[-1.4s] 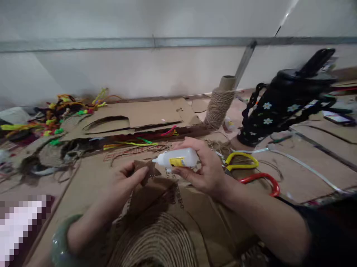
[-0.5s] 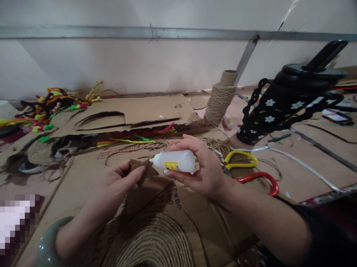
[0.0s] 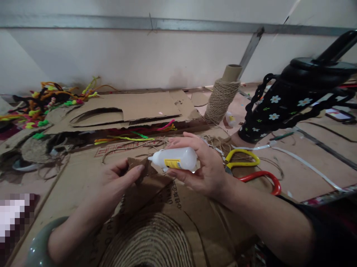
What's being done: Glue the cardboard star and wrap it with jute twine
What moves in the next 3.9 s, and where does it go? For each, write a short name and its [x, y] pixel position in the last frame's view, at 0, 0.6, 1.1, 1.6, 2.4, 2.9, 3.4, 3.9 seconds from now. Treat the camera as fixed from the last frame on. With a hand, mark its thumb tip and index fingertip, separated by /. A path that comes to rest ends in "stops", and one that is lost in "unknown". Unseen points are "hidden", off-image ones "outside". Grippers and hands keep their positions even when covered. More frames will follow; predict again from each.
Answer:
small cardboard star: [141, 168] [141, 167] [138, 164] [138, 165] [144, 171] [145, 172] [146, 173] [145, 170]
left hand: [146, 166]/[144, 171] [145, 164]/[140, 167] [140, 161]/[138, 161] [143, 162]/[140, 162] [149, 169]/[148, 168] [153, 171]/[151, 171] [152, 172]/[150, 172] [149, 169]/[148, 168]
right hand: [166, 174]/[172, 149] [168, 174]/[173, 150] [166, 172]/[173, 149] [167, 172]/[174, 149] [165, 178]/[171, 155] [165, 179]/[172, 157] [167, 176]/[174, 154] [165, 178]/[172, 158]

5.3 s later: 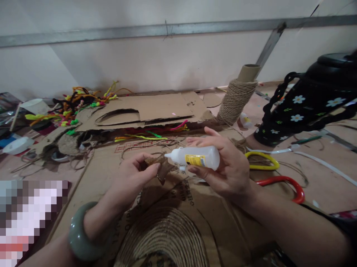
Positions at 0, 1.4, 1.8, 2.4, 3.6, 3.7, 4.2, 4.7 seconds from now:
white glue bottle with yellow label: [194, 157] [186, 167] [187, 168] [186, 166] [188, 166] [193, 161] [186, 167] [190, 164]
small cardboard star: [160, 167] [157, 173] [157, 172] [159, 175] [159, 168] stops
left hand: [162, 164]/[158, 166] [166, 169]/[164, 172] [166, 170]/[163, 174] [170, 171]/[165, 178] [163, 165]/[160, 170] [162, 165]/[159, 171] [164, 166]/[161, 170] [163, 164]/[162, 168]
right hand: [186, 170]/[194, 148] [180, 182]/[185, 159] [180, 183]/[185, 159] [179, 183]/[186, 157] [182, 178]/[187, 157] [184, 175]/[188, 154] [181, 181]/[185, 160] [182, 177]/[185, 157]

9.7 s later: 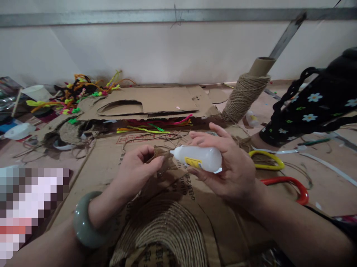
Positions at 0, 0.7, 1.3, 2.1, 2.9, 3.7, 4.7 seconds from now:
small cardboard star: [163, 159] [162, 160] [162, 159] [160, 156] [160, 155] [159, 155] [162, 150]
left hand: [165, 158]/[160, 161] [164, 157]/[158, 163] [164, 155]/[155, 161] [162, 153]/[157, 157] [164, 152]/[155, 157] [161, 152]/[155, 150] [159, 151]/[152, 148]
right hand: [187, 171]/[195, 150] [188, 172]/[194, 150] [187, 174]/[193, 151] [192, 170]/[200, 148] [188, 169]/[196, 148] [189, 171]/[197, 148] [191, 166]/[201, 143]

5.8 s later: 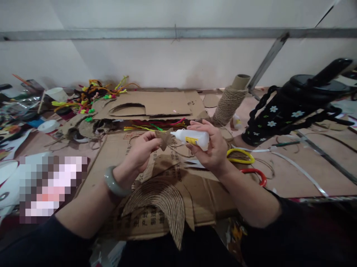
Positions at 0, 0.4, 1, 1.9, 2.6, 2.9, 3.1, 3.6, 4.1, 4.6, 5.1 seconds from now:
white glue bottle with yellow label: [191, 137] [188, 140] [182, 146] [184, 147] stops
small cardboard star: [164, 139] [162, 141] [163, 146] [166, 149] [165, 147] [166, 147] [165, 146] [165, 147] [168, 149] [166, 148] [165, 146]
left hand: [164, 141]/[161, 140] [163, 144]/[160, 143] [166, 148]/[162, 146] [167, 151]/[163, 149] [165, 149]/[163, 148] [166, 149]/[163, 147] [166, 148]/[163, 147] [167, 149]/[163, 147] [168, 153]/[164, 151] [168, 150]/[163, 148] [166, 148]/[162, 146]
right hand: [186, 147]/[194, 130] [184, 148]/[191, 133] [179, 154]/[182, 139] [178, 156]/[182, 141] [180, 153]/[186, 140] [179, 155]/[184, 141] [180, 154]/[184, 140] [180, 155]/[184, 143] [182, 155]/[183, 148] [181, 154]/[183, 146] [183, 153]/[184, 143]

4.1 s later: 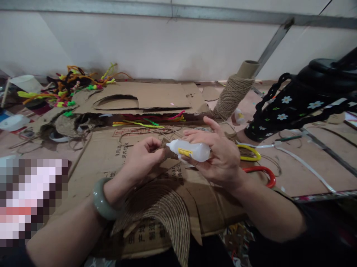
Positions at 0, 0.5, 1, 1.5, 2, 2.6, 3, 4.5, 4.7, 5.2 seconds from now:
white glue bottle with yellow label: [189, 149] [188, 148] [190, 146] [197, 139] [194, 138] [190, 143] stops
small cardboard star: [166, 148] [164, 147] [162, 144] [163, 143] [163, 143] [164, 144] [164, 144] [161, 143] stops
left hand: [167, 152]/[162, 150] [166, 150]/[160, 147] [163, 147]/[158, 144] [162, 145]/[158, 143] [163, 144]/[159, 143] [166, 145]/[162, 144] [167, 147]/[163, 145] [164, 144]/[161, 140] [163, 143]/[160, 138] [161, 142]/[159, 138]
right hand: [185, 155]/[187, 147] [183, 154]/[186, 145] [185, 153]/[188, 141] [188, 147]/[197, 132] [185, 148]/[194, 132] [182, 154]/[190, 136] stops

